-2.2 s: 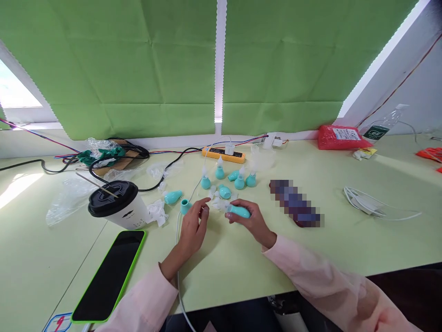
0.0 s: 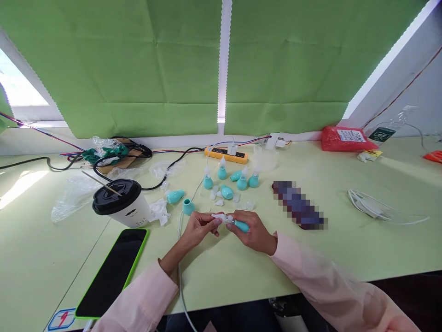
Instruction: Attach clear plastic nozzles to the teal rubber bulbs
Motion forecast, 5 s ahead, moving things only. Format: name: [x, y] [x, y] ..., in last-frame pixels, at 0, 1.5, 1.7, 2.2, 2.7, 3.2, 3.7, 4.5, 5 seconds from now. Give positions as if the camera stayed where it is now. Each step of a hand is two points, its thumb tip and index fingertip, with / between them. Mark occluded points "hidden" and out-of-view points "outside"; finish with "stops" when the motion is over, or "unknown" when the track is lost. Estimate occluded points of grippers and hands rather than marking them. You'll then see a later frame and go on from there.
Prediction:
teal rubber bulb: [241, 226] [258, 189] stops
translucent nozzle tip: [220, 218] [262, 177] stops
clear plastic nozzle base: [246, 213] [246, 213] [246, 213] [244, 211] [241, 210] [238, 208] [233, 213] [228, 218] [228, 218]
left hand: [223, 221]/[222, 234] [219, 225]/[225, 208] [220, 225]/[223, 212] [220, 222]/[226, 210] [214, 218]/[218, 211] [202, 218]/[211, 203] [209, 212]/[213, 214] [212, 214]/[218, 211] [222, 218]/[227, 215]
right hand: [228, 227]/[224, 224] [259, 184]/[262, 176] [260, 183]/[274, 168] [238, 209]/[236, 205] [231, 209]/[230, 204] [235, 207]/[233, 206] [227, 217]/[227, 214] [226, 223]/[222, 216] [226, 221]/[224, 214]

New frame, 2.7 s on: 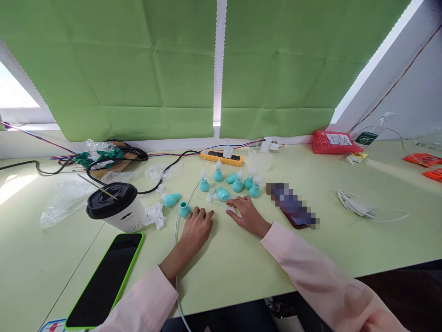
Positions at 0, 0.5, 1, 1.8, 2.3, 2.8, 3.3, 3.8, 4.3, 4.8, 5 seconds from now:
clear plastic nozzle base: [237, 211] [234, 209] [229, 215] [224, 220] [225, 219] [224, 221] [224, 217] [224, 217] [224, 218] stops
left hand: [210, 220]/[214, 214] [198, 220]/[207, 205] [205, 215]/[209, 217] [208, 216]/[214, 213] [218, 220]/[223, 217] [219, 221]/[224, 218] [217, 224]/[224, 216] [219, 227]/[225, 214] [218, 228]/[224, 217] [218, 230]/[223, 224] [219, 229]/[221, 216]
right hand: [228, 211]/[227, 206] [231, 209]/[229, 208] [223, 219]/[223, 216] [222, 225]/[218, 218] [223, 223]/[220, 216] [222, 226]/[220, 218] [222, 223]/[220, 212] [223, 221]/[220, 211] [222, 224]/[219, 214] [221, 228]/[219, 216] [223, 223]/[219, 217]

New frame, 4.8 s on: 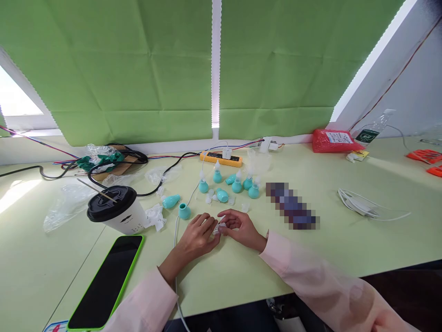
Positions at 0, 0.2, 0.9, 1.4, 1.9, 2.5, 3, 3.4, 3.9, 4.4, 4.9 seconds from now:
clear plastic nozzle base: [221, 224] [222, 222] [226, 218] [222, 224] [225, 225] [228, 221] [234, 207] [238, 201] [236, 204] stops
left hand: [217, 232]/[222, 226] [218, 230]/[220, 218] [207, 224]/[209, 224] [220, 228]/[221, 217] [220, 231]/[225, 226] [213, 226]/[218, 217] [208, 221]/[215, 216] [209, 216]/[215, 212] [221, 204]/[227, 199] [206, 207]/[214, 202] [213, 205]/[217, 199]
right hand: [220, 230]/[218, 218] [222, 224]/[218, 218] [227, 216]/[221, 214] [222, 222]/[220, 221] [221, 230]/[219, 223] [224, 225]/[222, 217] [231, 210]/[230, 201] [242, 199]/[237, 199] [233, 207]/[237, 200] [239, 201]/[237, 197] [239, 203]/[237, 199]

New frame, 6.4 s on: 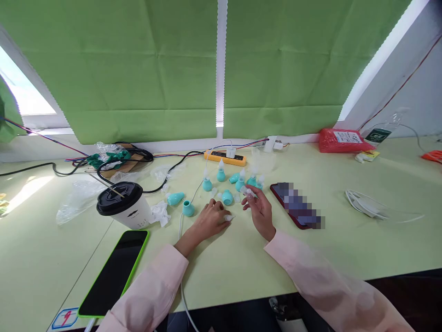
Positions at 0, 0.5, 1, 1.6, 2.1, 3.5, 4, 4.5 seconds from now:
teal rubber bulb: [227, 198] [225, 197] [221, 209] [218, 214] [217, 217] [215, 222] [219, 222] [210, 211]
clear plastic nozzle base: [247, 192] [240, 199] [242, 202] [236, 208] [234, 211] [230, 223] [232, 222] [224, 209]
left hand: [231, 221]/[232, 211] [228, 206]/[233, 200] [219, 211]/[224, 201] [229, 217]/[230, 212] [231, 220]/[231, 214] [227, 232]/[223, 228] [230, 228]/[226, 226] [222, 211]/[222, 208]
right hand: [249, 195]/[246, 187] [238, 204]/[244, 202] [237, 207]/[243, 196] [233, 214]/[237, 204] [234, 218]/[239, 210] [233, 230]/[232, 223] [234, 227]/[232, 220] [238, 208]/[236, 192]

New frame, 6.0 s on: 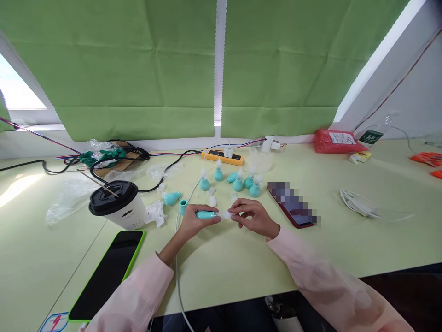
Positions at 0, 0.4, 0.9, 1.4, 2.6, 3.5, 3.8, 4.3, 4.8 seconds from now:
teal rubber bulb: [206, 215] [207, 216] [208, 219] [208, 218] [254, 199] [246, 204] stops
clear plastic nozzle base: [220, 215] [222, 215] [221, 217] [223, 216] [256, 190] [249, 196] stops
translucent nozzle tip: [227, 215] [228, 215] [227, 217] [230, 215] [259, 185] hidden hidden [251, 191] [251, 191]
left hand: [221, 218]/[219, 213] [223, 219]/[220, 214] [224, 222]/[221, 217] [224, 220]/[222, 215] [212, 216]/[211, 215] [196, 220]/[203, 221] [205, 210]/[212, 205] [220, 216]/[218, 215] [220, 217]/[221, 223]
right hand: [234, 218]/[227, 212] [232, 219]/[227, 213] [231, 221]/[227, 218] [229, 219]/[226, 212] [254, 187]/[258, 190] [250, 188]/[253, 187] [250, 193]/[255, 186] [222, 228]/[219, 220] [226, 225]/[221, 218]

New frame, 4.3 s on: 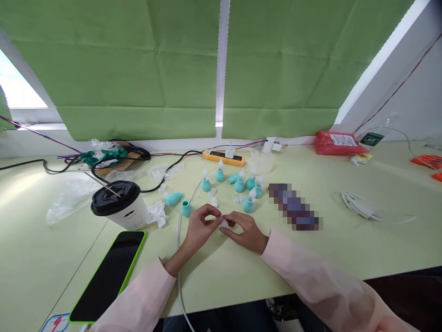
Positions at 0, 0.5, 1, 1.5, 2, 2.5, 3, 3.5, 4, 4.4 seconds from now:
left hand: [222, 218]/[220, 216] [222, 218]/[223, 225] [221, 216]/[216, 228] [222, 217]/[217, 226] [222, 219]/[221, 224] [222, 220]/[221, 226] [222, 221]/[220, 229] [210, 210]/[214, 199] [218, 224]/[221, 211] [214, 222]/[224, 219]
right hand: [223, 229]/[221, 221] [227, 226]/[222, 219] [227, 226]/[223, 218] [225, 226]/[221, 219] [226, 224]/[221, 218] [225, 224]/[222, 221] [225, 227]/[221, 224] [229, 220]/[223, 215] [228, 222]/[223, 218] [227, 224]/[221, 213]

